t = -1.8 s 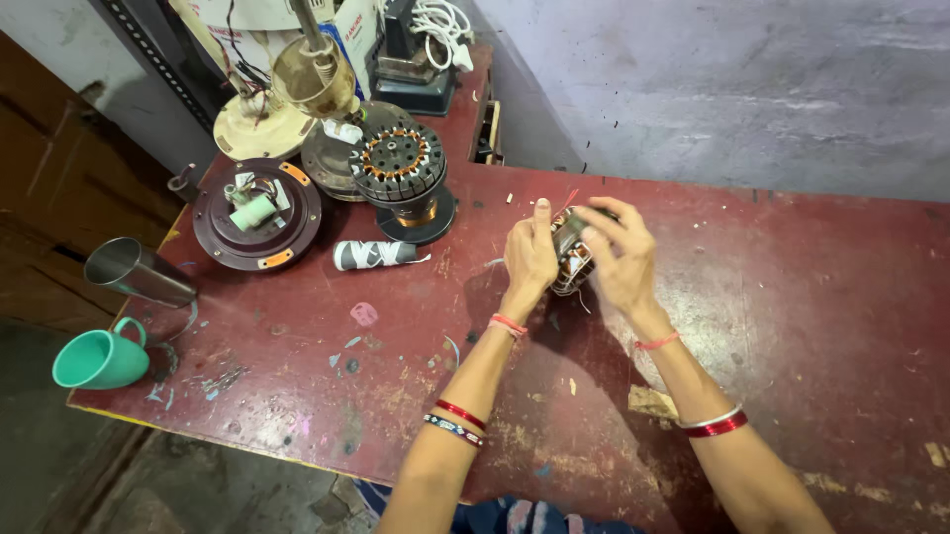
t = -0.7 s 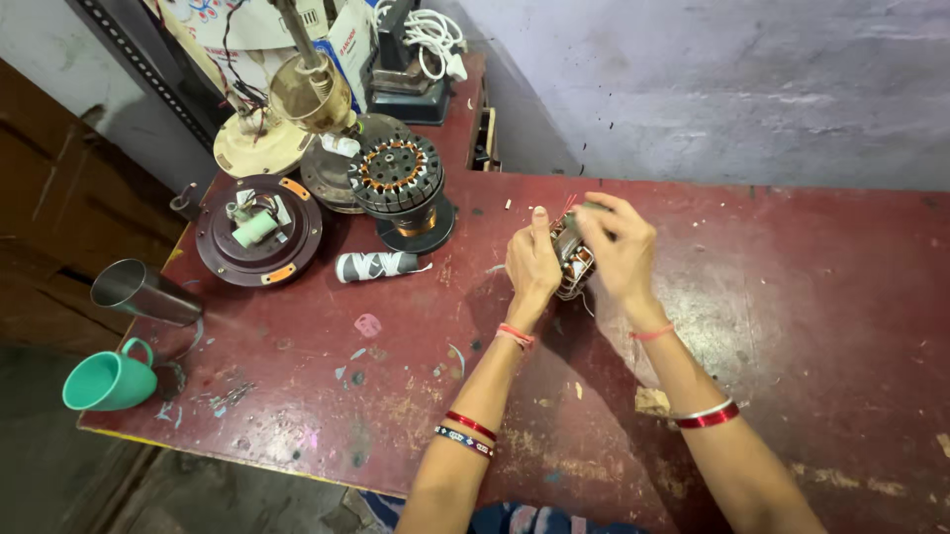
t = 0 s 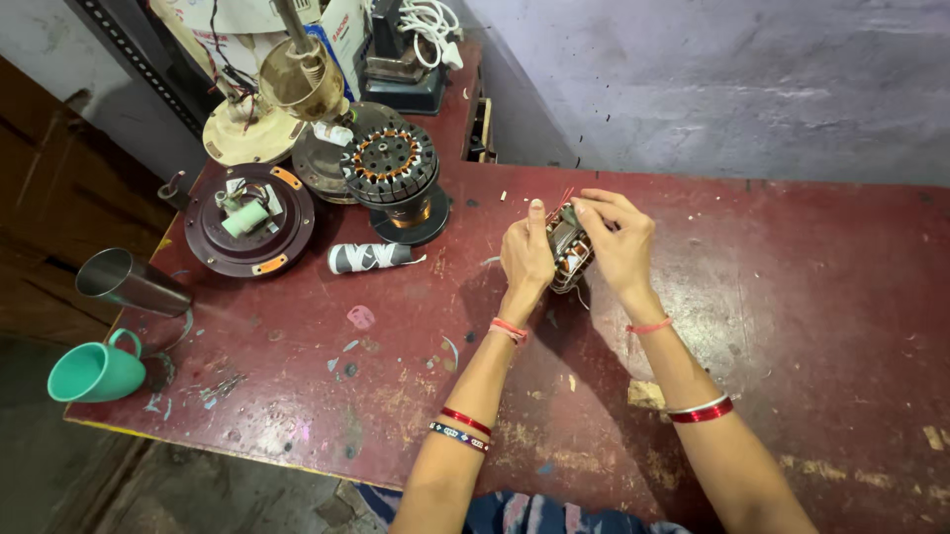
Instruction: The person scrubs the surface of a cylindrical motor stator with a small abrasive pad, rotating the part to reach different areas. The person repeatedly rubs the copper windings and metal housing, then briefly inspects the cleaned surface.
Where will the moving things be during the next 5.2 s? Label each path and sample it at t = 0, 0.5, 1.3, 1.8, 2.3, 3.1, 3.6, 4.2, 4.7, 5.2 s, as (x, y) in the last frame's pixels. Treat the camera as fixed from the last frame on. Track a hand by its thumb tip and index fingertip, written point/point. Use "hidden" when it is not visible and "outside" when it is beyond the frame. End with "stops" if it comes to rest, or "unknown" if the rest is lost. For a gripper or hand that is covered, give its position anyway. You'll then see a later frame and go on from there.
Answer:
small dark abrasive pad: (601, 218) (605, 207) (616, 214) (596, 211) (573, 227) (585, 219) (574, 227) (605, 214) (613, 214) (594, 217)
right hand: (582, 209)/(577, 197) (593, 207)/(589, 192) (588, 203)/(589, 195) (587, 211)/(586, 192) (569, 239)/(572, 218) (580, 232)/(583, 208) (569, 245)/(570, 222) (590, 210)/(587, 193) (597, 209)/(593, 193) (587, 218)/(586, 199)

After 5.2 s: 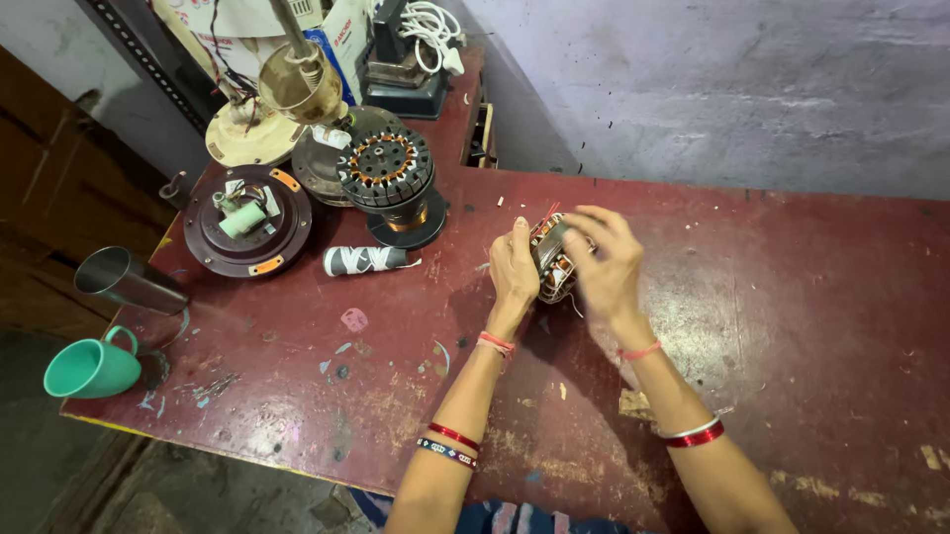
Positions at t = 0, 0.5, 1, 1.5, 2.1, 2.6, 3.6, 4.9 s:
small dark abrasive pad: (579, 234) (557, 242) (554, 243) (556, 241) (606, 235) (602, 234) (573, 239) (585, 239)
right hand: (572, 235)/(571, 216) (555, 253)/(555, 233) (551, 257)/(553, 235) (551, 250)/(552, 230) (584, 223)/(580, 208) (583, 226)/(580, 210) (564, 249)/(568, 228) (573, 239)/(577, 219)

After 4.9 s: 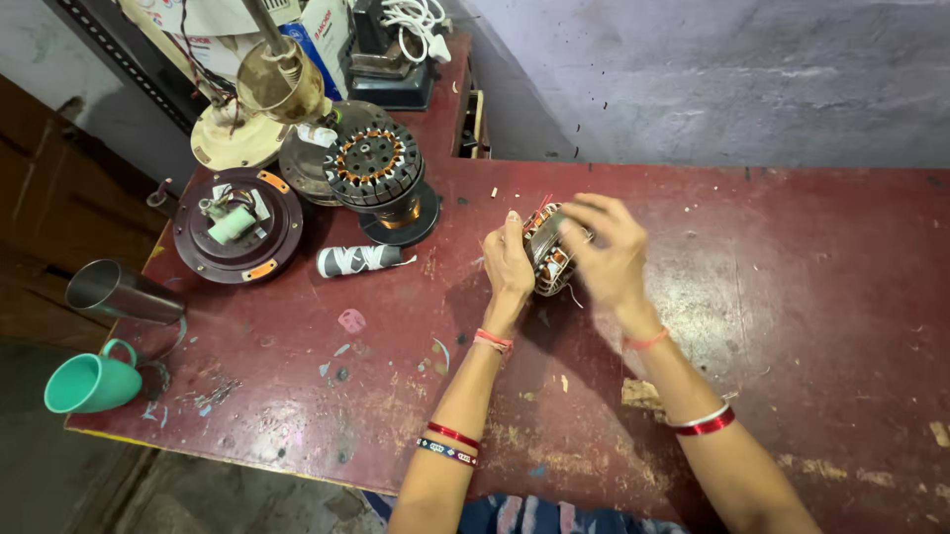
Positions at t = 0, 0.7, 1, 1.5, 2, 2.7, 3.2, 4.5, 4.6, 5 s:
small dark abrasive pad: (576, 225) (570, 227) (596, 227) (600, 222) (610, 211) (591, 223) (577, 222) (591, 224) (555, 235) (582, 224)
left hand: (512, 215)/(526, 246) (508, 220)/(522, 248) (498, 211)/(522, 226) (565, 212)/(549, 234) (556, 218)/(554, 232) (546, 205)/(564, 227) (543, 208)/(560, 225) stops
right hand: (564, 226)/(567, 205) (561, 232)/(564, 211) (615, 212)/(598, 210) (620, 209)/(602, 205) (618, 202)/(611, 186) (575, 217)/(572, 199) (567, 222)/(567, 201) (580, 219)/(575, 202) (555, 253)/(553, 232) (576, 228)/(572, 210)

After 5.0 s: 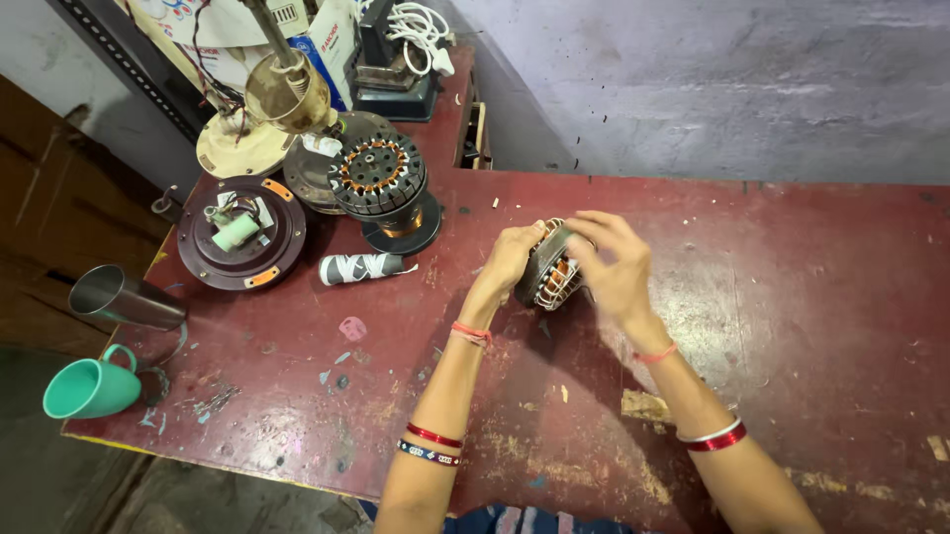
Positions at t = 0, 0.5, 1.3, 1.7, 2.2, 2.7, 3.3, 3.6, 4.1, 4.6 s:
right hand: (576, 241)/(572, 223) (563, 248)/(562, 229) (575, 225)/(571, 209) (581, 225)/(574, 214) (575, 224)/(569, 210) (576, 223)/(570, 210) (558, 251)/(556, 232) (578, 225)/(571, 210) (579, 223)/(573, 210) (573, 231)/(569, 213)

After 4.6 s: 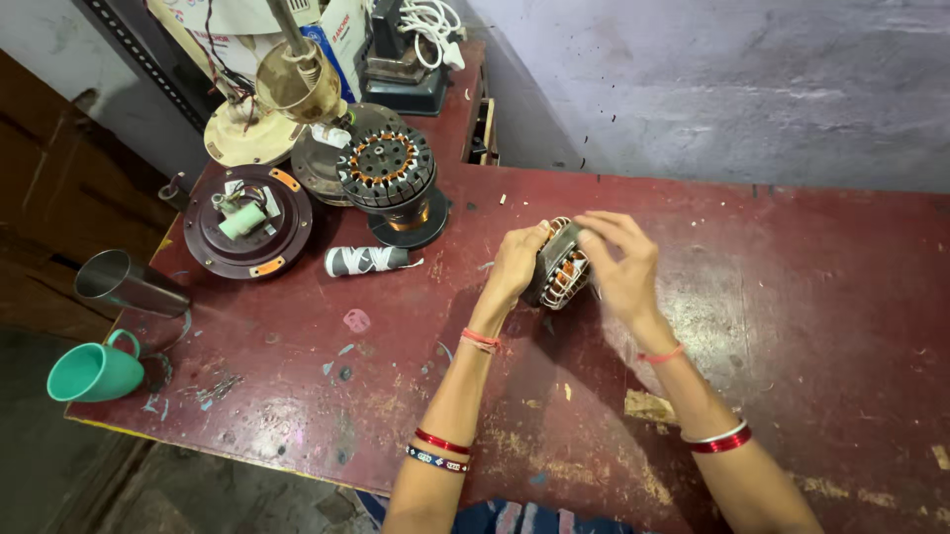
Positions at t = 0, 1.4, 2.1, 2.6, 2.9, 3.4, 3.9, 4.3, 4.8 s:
small dark abrasive pad: (594, 236) (577, 239) (588, 241) (586, 242) (560, 248) (564, 246) (588, 239) (605, 239) (625, 232)
right hand: (582, 234)/(579, 216) (571, 254)/(570, 233) (576, 240)/(573, 220) (577, 242)/(574, 224) (559, 263)/(558, 245) (561, 262)/(560, 233) (584, 239)/(577, 222) (591, 242)/(585, 227) (634, 223)/(622, 212)

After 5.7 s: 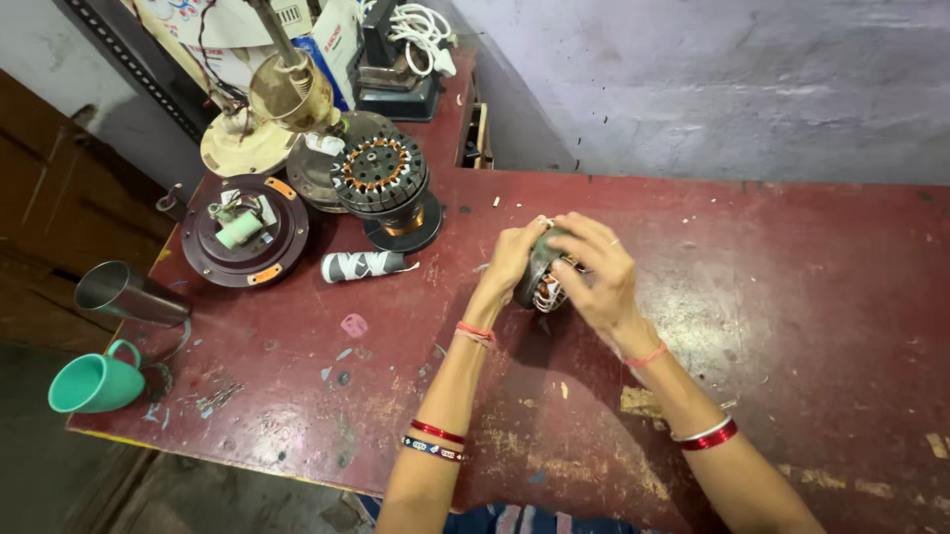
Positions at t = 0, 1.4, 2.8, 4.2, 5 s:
small dark abrasive pad: (555, 245) (594, 235) (589, 239) (589, 240) (576, 240)
right hand: (564, 260)/(560, 240) (576, 232)/(571, 220) (573, 239)/(567, 219) (573, 237)/(569, 217) (567, 241)/(561, 220)

